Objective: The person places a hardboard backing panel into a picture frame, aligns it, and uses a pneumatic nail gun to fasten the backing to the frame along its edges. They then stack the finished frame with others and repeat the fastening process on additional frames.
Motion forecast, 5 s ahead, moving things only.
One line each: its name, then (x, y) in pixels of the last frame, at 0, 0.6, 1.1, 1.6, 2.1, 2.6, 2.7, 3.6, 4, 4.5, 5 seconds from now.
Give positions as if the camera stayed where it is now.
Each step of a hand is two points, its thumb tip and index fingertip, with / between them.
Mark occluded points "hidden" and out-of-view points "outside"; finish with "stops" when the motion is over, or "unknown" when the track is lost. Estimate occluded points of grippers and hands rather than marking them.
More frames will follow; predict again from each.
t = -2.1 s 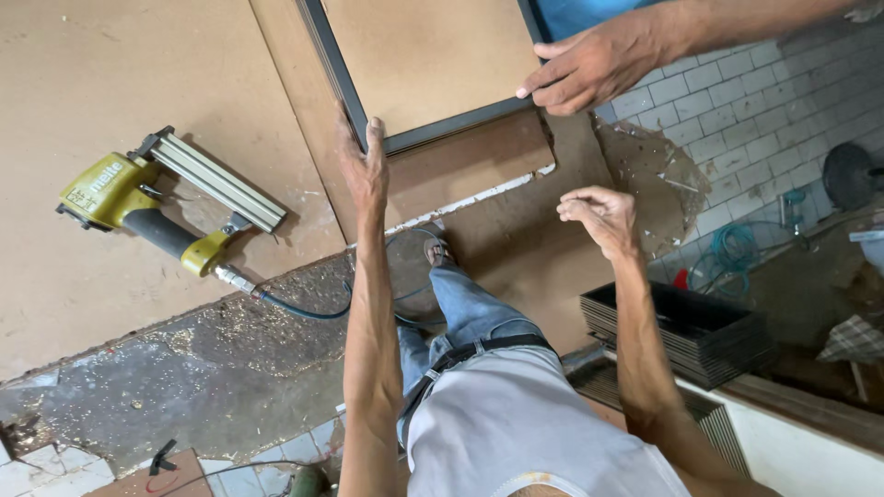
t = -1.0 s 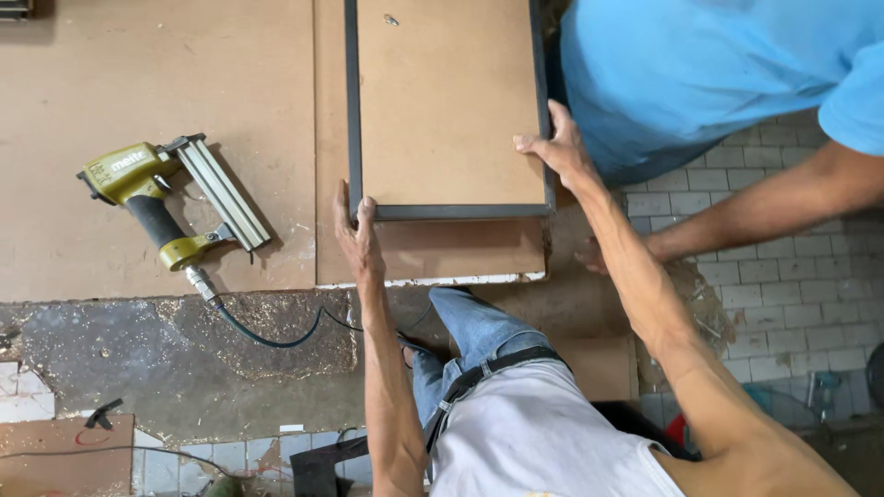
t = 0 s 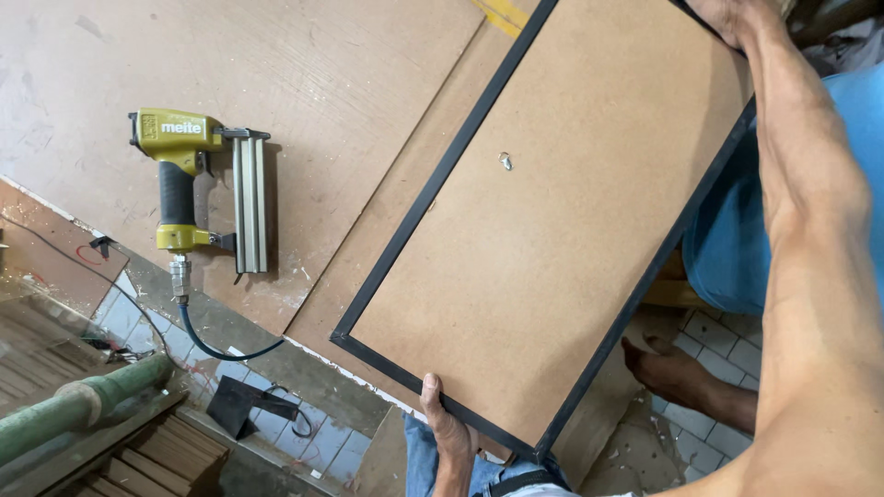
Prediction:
stack of black picture frames with hardboard backs: (552, 221) (497, 281) (482, 315) (482, 326) (311, 474) (164, 439) (154, 417) outside (7, 69) (21, 55) outside
left hand: (429, 380)/(445, 355) (372, 431)/(384, 394) (320, 470)/(340, 438) (292, 440)/(325, 401) (98, 496)/(165, 449) outside/(4, 445) outside outside outside outside outside
right hand: (639, 4)/outside (635, 67)/(632, 72) (637, 101)/(604, 139) (686, 164)/(661, 174) (556, 374)/(561, 385) (408, 327)/(412, 328) (396, 312)/(401, 314) (250, 177)/(254, 182) (245, 170)/(249, 176) (262, 176)/(270, 178) unknown

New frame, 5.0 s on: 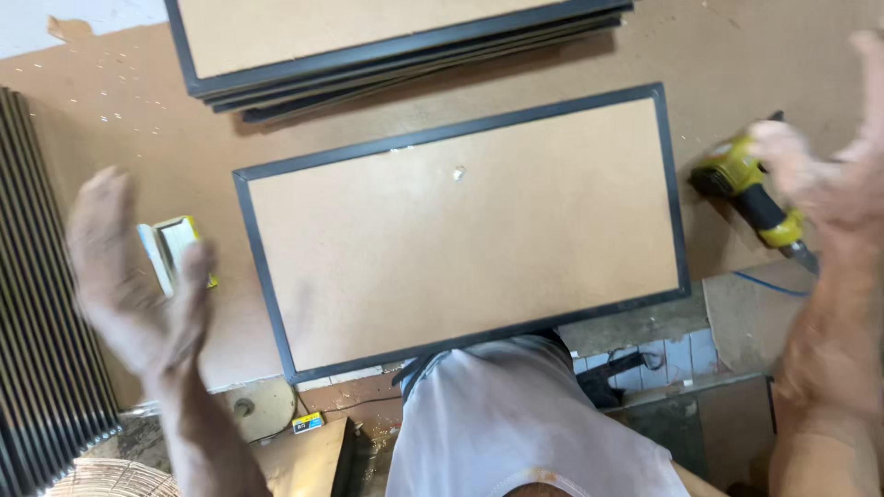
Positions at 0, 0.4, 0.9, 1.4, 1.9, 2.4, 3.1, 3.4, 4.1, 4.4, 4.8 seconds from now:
stack of black picture frames with hardboard backs: (467, 235) (455, 226) (455, 230) (442, 229) stops
yellow pneumatic nail gun: (753, 193) (753, 193) (753, 193) (753, 193) (770, 189) (809, 173) (684, 263) (666, 242) (679, 255) (684, 251) (679, 213)
left hand: (213, 241)/(136, 188) (484, 145)/(455, 111) (504, 127)/(451, 128) (524, 144)/(489, 109) (607, 231)/(605, 158) (603, 236)/(595, 163) (579, 293)/(595, 239) (535, 282)/(555, 225) (526, 277)/(532, 218) (526, 279)/(530, 221) (533, 260)/(537, 200)

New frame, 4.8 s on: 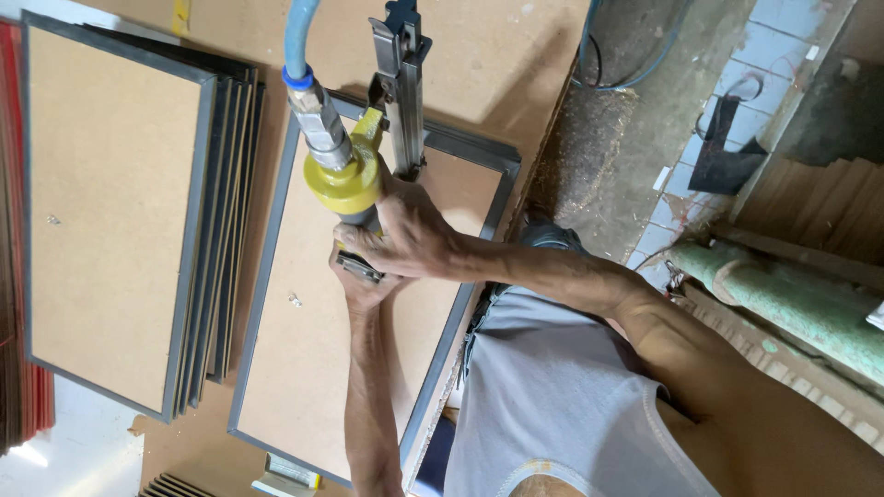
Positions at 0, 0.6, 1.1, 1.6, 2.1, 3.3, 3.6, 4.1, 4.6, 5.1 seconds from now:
black picture frame with hardboard back: (356, 297) (356, 297) (356, 297) (356, 297) (353, 309) (362, 321) (370, 314) (356, 312) (339, 331) (315, 345)
yellow pneumatic nail gun: (363, 173) (303, 149) (295, 146) (403, 166) (340, 143) (261, 261) (264, 270) (223, 377) (217, 385) (216, 386)
left hand: (402, 262)/(365, 218) (352, 236)/(325, 199) (350, 230)/(328, 203) (341, 269)/(300, 256) (306, 279)/(279, 269) (313, 266)/(286, 256) (315, 261)/(290, 250) (260, 338)/(258, 336) (257, 329)/(253, 329) (328, 412)/(290, 423)
right hand: (340, 230)/(348, 162) (286, 194)/(291, 140) (280, 194)/(284, 136) (424, 164)/(411, 134) (363, 109)/(362, 96) (297, 234)/(278, 218) (297, 239)/(280, 225) (259, 336)/(243, 325) (245, 350)/(223, 338) (257, 341)/(238, 342)

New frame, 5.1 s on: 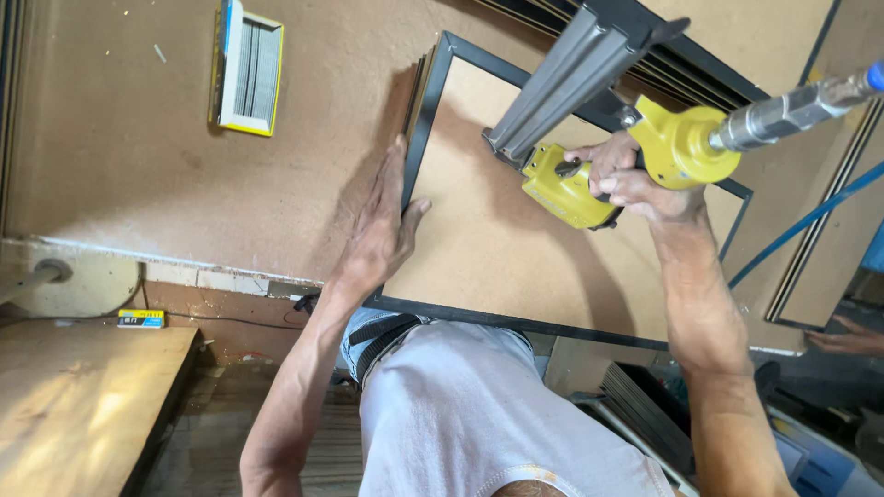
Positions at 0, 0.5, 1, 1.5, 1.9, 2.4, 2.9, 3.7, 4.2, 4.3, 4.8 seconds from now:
black picture frame with hardboard back: (552, 214) (543, 215) (547, 219) (532, 220) (534, 227) (537, 217) (507, 215) (570, 242) (582, 239) (589, 238) (644, 251)
yellow pneumatic nail gun: (615, 155) (581, 95) (581, 122) (537, 222) (541, 231) (611, 315) (574, 327) (700, 307) (693, 319) (697, 338) (754, 355)
left hand: (428, 203)/(397, 139) (413, 250)/(388, 193) (416, 250)/(391, 194) (419, 244)/(393, 186) (420, 241)/(392, 183) (457, 333)/(455, 230) (448, 320)/(455, 232) (517, 329)/(536, 254) (518, 322)/(537, 255) (524, 324)/(545, 259) (573, 336)/(597, 271)
right hand: (612, 181)/(626, 167) (577, 116)/(587, 120) (577, 150)/(583, 147) (547, 263)/(555, 263) (549, 277)/(566, 271) (632, 353)/(640, 334) (642, 397)/(629, 370) (766, 359)/(752, 318) (732, 341)/(731, 325) (725, 366)/(731, 350) (790, 397)/(790, 372)

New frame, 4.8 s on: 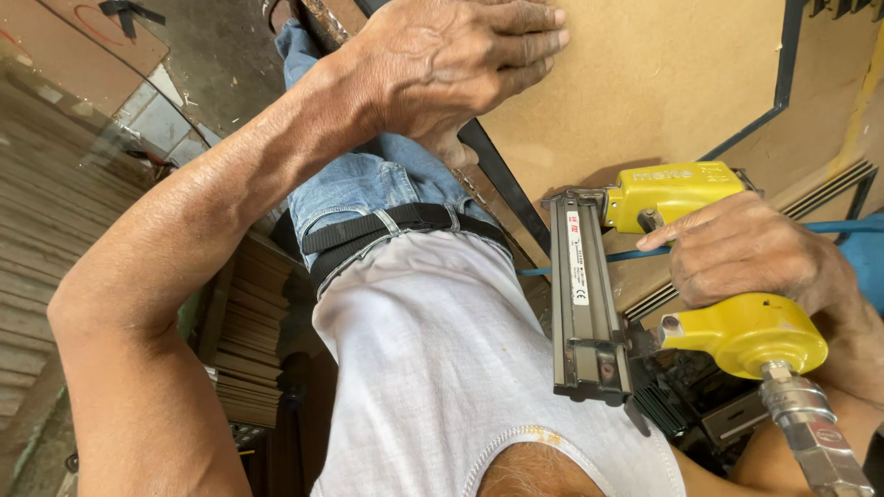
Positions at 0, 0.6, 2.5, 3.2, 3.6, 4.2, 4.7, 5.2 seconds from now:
black picture frame with hardboard back: (622, 69) (619, 65) hidden outside stops
yellow pneumatic nail gun: (670, 269) (672, 257) (498, 357) (584, 314) (601, 210) (612, 178) (621, 197) (646, 147)
left hand: (446, 158)/(542, 54) (447, 147)/(529, 60) outside (617, 82)/(688, 25) (486, 155)/(537, 120) (483, 91)/(528, 52) (486, 86)/(529, 59) (508, 75)/(563, 48)
right hand: (681, 338)/(698, 311) (686, 335)/(702, 302) (482, 390)/(481, 394) (572, 338)/(595, 338) (605, 176)/(610, 175) (618, 143)/(632, 175) (621, 155)/(642, 183) (654, 91)/(662, 126)

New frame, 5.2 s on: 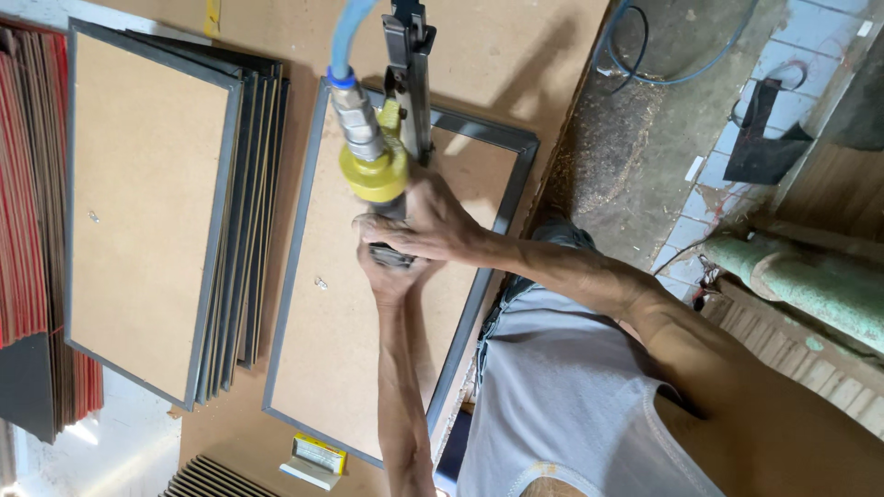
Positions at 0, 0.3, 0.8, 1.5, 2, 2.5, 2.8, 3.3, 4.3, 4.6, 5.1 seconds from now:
yellow pneumatic nail gun: (387, 166) (432, 180) (412, 233) (421, 227) (416, 194) (423, 186) (423, 194) (415, 209) (422, 215) stops
left hand: (430, 253)/(398, 222) (434, 240)/(421, 210) (323, 309)/(372, 292) (379, 401)/(394, 386) (305, 439)/(289, 429) (297, 428)/(290, 424) (294, 431)/(289, 426) (295, 431)/(282, 434) (374, 192)/(353, 188) (367, 230)/(362, 229) (381, 226)/(376, 224)
right hand: (363, 224)/(371, 170) (436, 230)/(431, 195) (437, 283)/(432, 270) (443, 279)/(443, 251) (450, 238)/(447, 214) (451, 232)/(451, 209) (449, 242)/(450, 217) (445, 255)/(441, 231) (435, 278)/(433, 265) stops

